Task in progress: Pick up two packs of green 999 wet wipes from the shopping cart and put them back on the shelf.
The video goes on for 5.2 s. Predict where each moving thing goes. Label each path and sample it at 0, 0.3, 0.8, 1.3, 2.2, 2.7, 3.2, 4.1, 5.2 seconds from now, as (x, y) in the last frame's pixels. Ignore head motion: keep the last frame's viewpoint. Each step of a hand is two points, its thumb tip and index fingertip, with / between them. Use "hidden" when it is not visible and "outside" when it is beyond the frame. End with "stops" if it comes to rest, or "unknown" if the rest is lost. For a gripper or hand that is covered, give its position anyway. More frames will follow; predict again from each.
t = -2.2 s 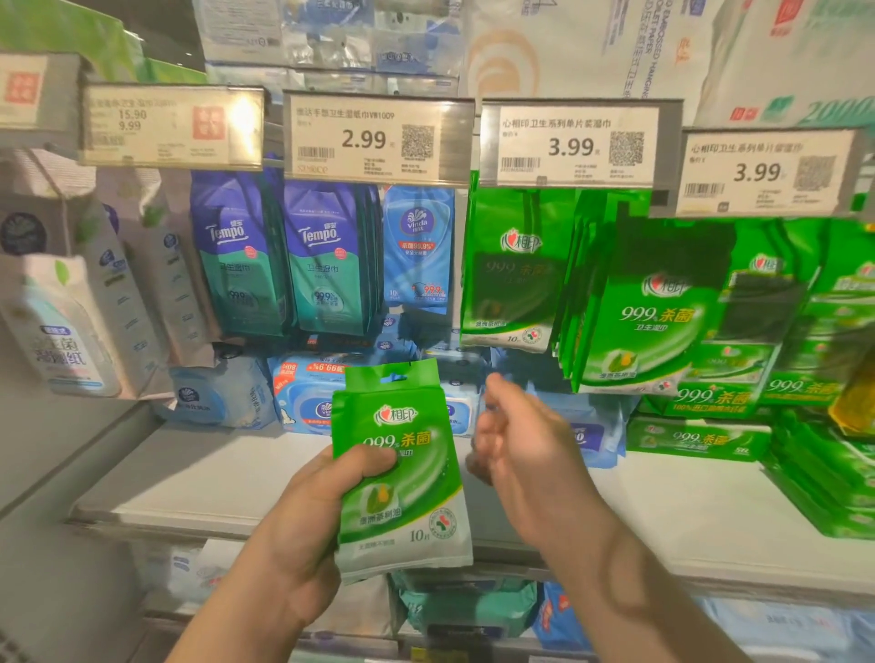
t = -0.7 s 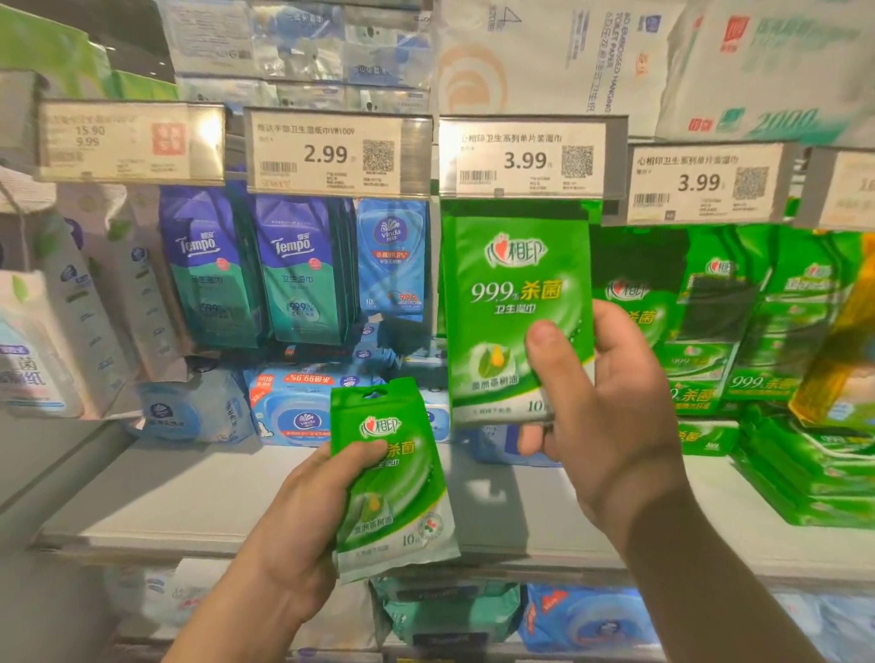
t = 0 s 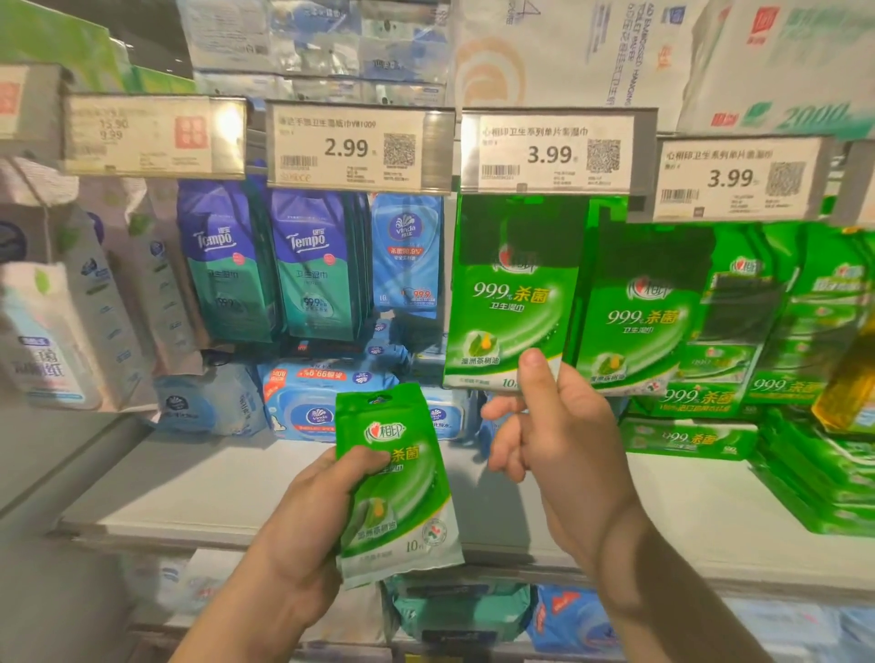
green 999 wet wipes pack: (396, 483) (390, 486) (381, 494) (421, 505) (537, 375) (545, 318) (547, 307) (503, 282) (516, 261)
green 999 wet wipes pack: hidden hidden hidden (357, 441) (398, 475) (394, 479) (386, 479) (374, 476) (466, 388)
left hand: (392, 465)/(405, 457) (384, 468)/(399, 458) (394, 473)/(404, 449) (421, 480)/(426, 458) (401, 477)/(415, 450) (398, 481)/(411, 452) (394, 480)/(405, 453) (374, 478)/(388, 448) (455, 456)/(465, 425)
right hand: (529, 353)/(512, 387) (525, 333)/(504, 360) (511, 356)/(494, 388) (432, 496)/(448, 524) (568, 376)/(571, 388) (582, 317)/(571, 329) (579, 327)/(572, 322) (527, 331)/(508, 360) (516, 450)/(508, 489)

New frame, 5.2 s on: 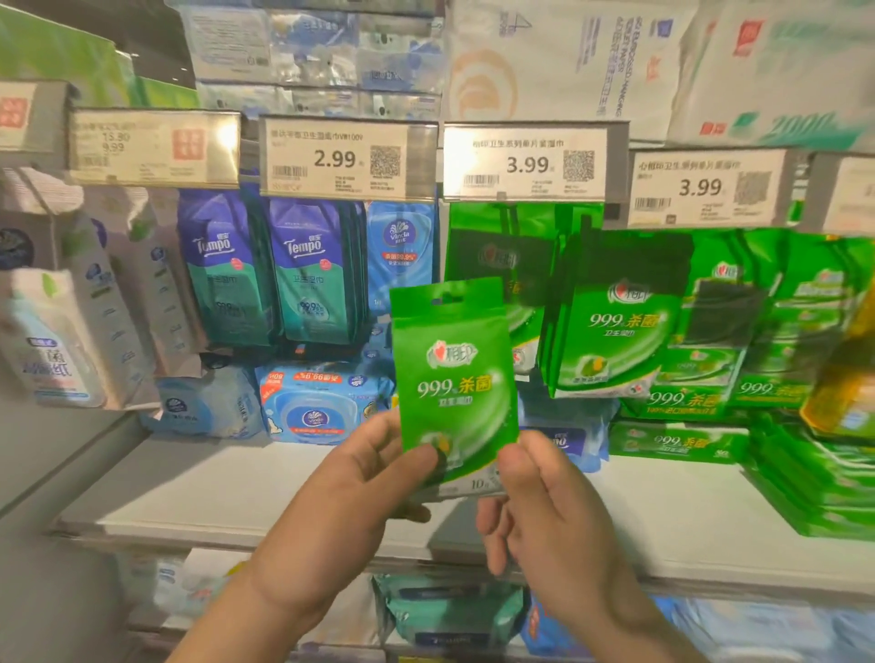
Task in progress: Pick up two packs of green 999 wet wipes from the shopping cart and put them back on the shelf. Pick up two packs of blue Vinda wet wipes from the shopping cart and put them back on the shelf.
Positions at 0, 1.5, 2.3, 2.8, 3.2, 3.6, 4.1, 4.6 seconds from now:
green 999 wet wipes pack: (455, 390) (496, 300) (498, 284) hidden hidden hidden hidden hidden
left hand: (440, 454)/(452, 425) (464, 359)/(471, 368) (369, 580)/(307, 492) outside unknown
right hand: (500, 449)/(493, 488) (522, 355)/(508, 397) (417, 506)/(428, 457) outside/(72, 632) outside unknown

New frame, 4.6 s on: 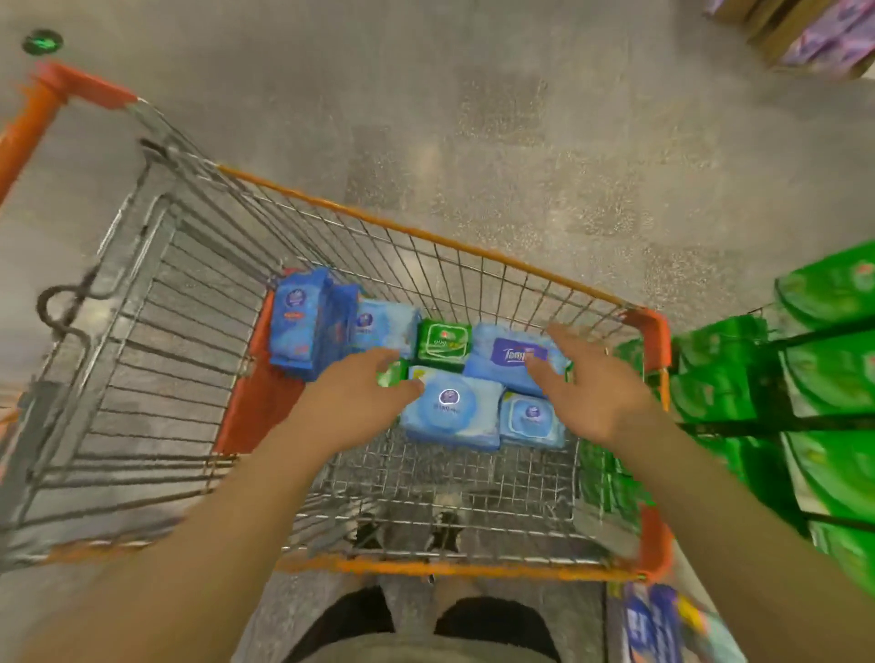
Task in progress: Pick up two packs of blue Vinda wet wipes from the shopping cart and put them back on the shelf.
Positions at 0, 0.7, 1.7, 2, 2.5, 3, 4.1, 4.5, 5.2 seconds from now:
stack of blue Vinda wipes packs: (310, 324) (310, 324) (310, 324) (315, 315) (317, 308) (314, 304) (337, 322) (342, 331) (365, 315)
left hand: (429, 383)/(400, 355) (438, 402)/(413, 392) (330, 324)/(333, 316) (297, 309)/(291, 305) (293, 322)/(286, 308) (297, 317)/(300, 316) (313, 290)/(322, 312) (331, 312)/(352, 318) (331, 270)/(360, 275)
right hand: (528, 361)/(547, 323) (491, 403)/(507, 400) (406, 356)/(424, 341) (343, 324)/(364, 324) (289, 311)/(340, 323) (288, 309)/(331, 321) (317, 304)/(327, 309) (329, 329)/(327, 320) (355, 294)/(337, 285)

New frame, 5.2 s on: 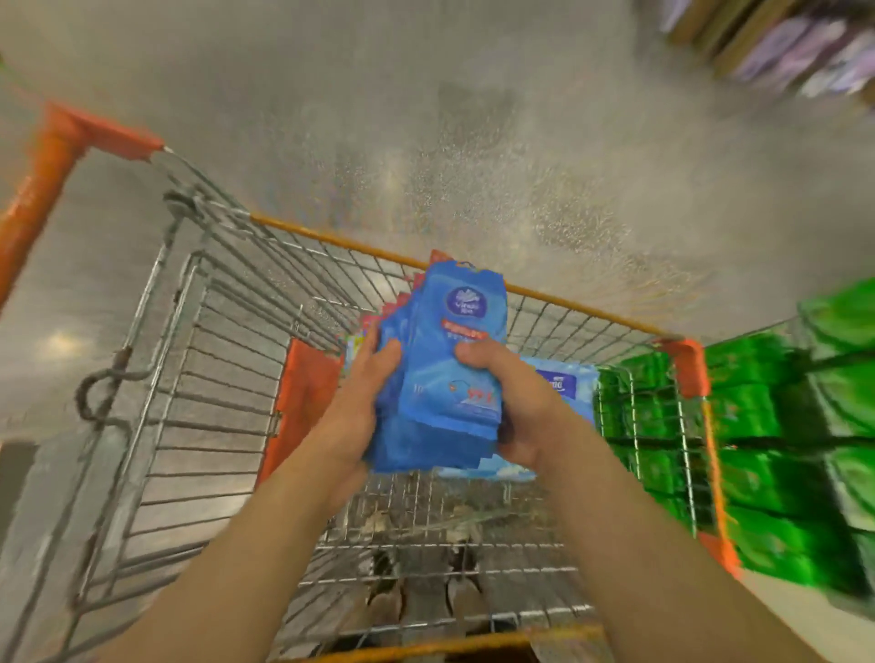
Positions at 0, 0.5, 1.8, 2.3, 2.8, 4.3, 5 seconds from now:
stack of blue Vinda wipes packs: (437, 376) outside hidden hidden hidden hidden hidden
left hand: (416, 338)/(418, 329) outside unknown
right hand: (442, 362)/(418, 352) outside/(777, 494) unknown

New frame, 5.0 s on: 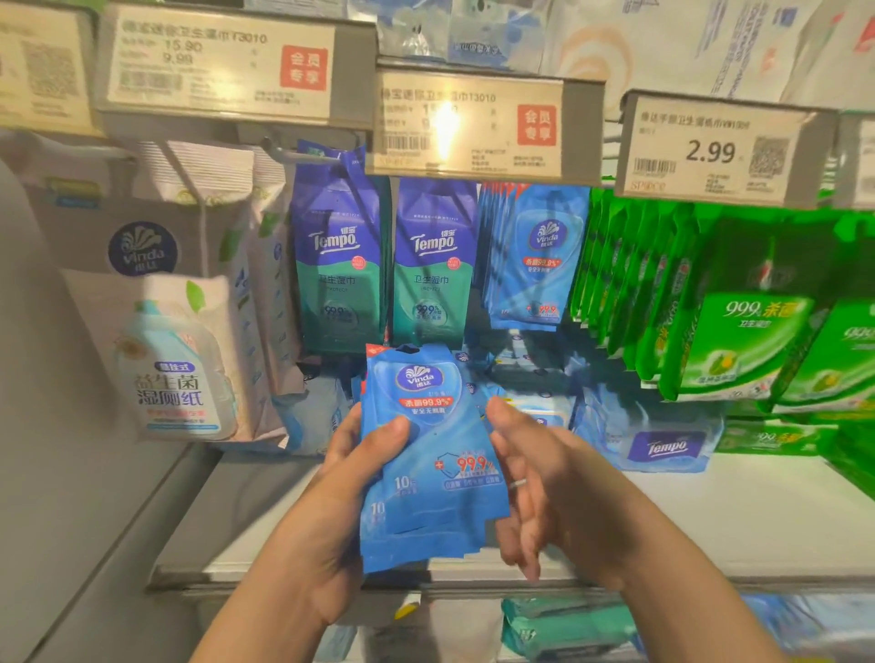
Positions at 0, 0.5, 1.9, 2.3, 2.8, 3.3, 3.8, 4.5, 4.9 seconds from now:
stack of blue Vinda wipes packs: (429, 461) (430, 476) hidden hidden (416, 446) (412, 455) (406, 454) (413, 489) (414, 464)
blue Vinda wet wipes pack: (435, 435) (495, 423) (680, 290) (627, 302) (634, 286) (561, 264) (559, 250) stops
blue Vinda wet wipes pack: hidden hidden hidden hidden (423, 426) (415, 439) (407, 436) (481, 443) (554, 388)
left hand: (398, 466)/(409, 396) (448, 462)/(436, 398) unknown
right hand: (471, 402)/(450, 475) (517, 436)/(503, 452) (682, 380)/(651, 372) (645, 402)/(635, 392) (638, 385)/(604, 384) (569, 323)/(550, 340) (550, 352)/(540, 365) (484, 448)/(480, 472) (578, 419)/(557, 411)

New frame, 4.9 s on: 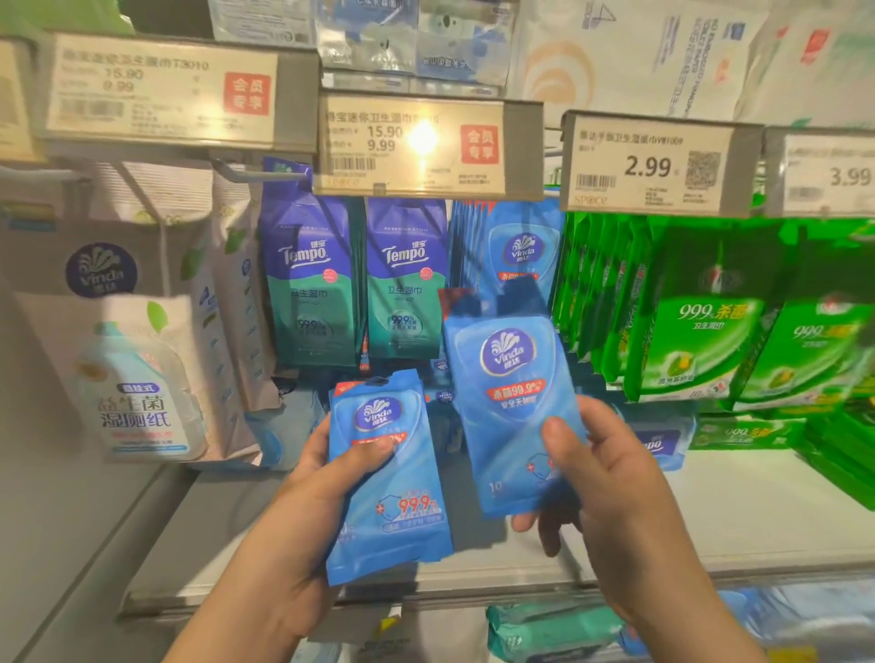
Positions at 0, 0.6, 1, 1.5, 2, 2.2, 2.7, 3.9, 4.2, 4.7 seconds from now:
stack of blue Vinda wipes packs: (387, 476) (397, 476) (391, 482) (390, 488) (381, 488) (377, 486) (368, 490) (374, 460) (380, 456) (382, 454)
blue Vinda wet wipes pack: (514, 396) (631, 326) (586, 360) (601, 329) (560, 312) (538, 296) (524, 285) (528, 273) stops
blue Vinda wet wipes pack: (388, 465) (399, 465) (393, 471) (391, 477) (382, 477) (379, 475) (370, 480) (496, 439) (568, 372) (619, 327)
left hand: (398, 455)/(391, 408) (413, 444)/(405, 413) (416, 476)/(404, 417) (410, 474)/(400, 430) (384, 462)/(389, 423) (390, 486)/(390, 420) (395, 504)/(384, 423) (385, 445)/(351, 388) (391, 442)/(358, 379) (398, 438)/(363, 375)
right hand: (544, 425)/(526, 417) (652, 361)/(627, 356) (610, 395)/(589, 390) (629, 373)/(600, 362) (574, 373)/(548, 392) (560, 341)/(535, 363) (539, 338)/(524, 357) (535, 443)/(528, 450) (614, 427)/(610, 420) (684, 359)/(653, 371)

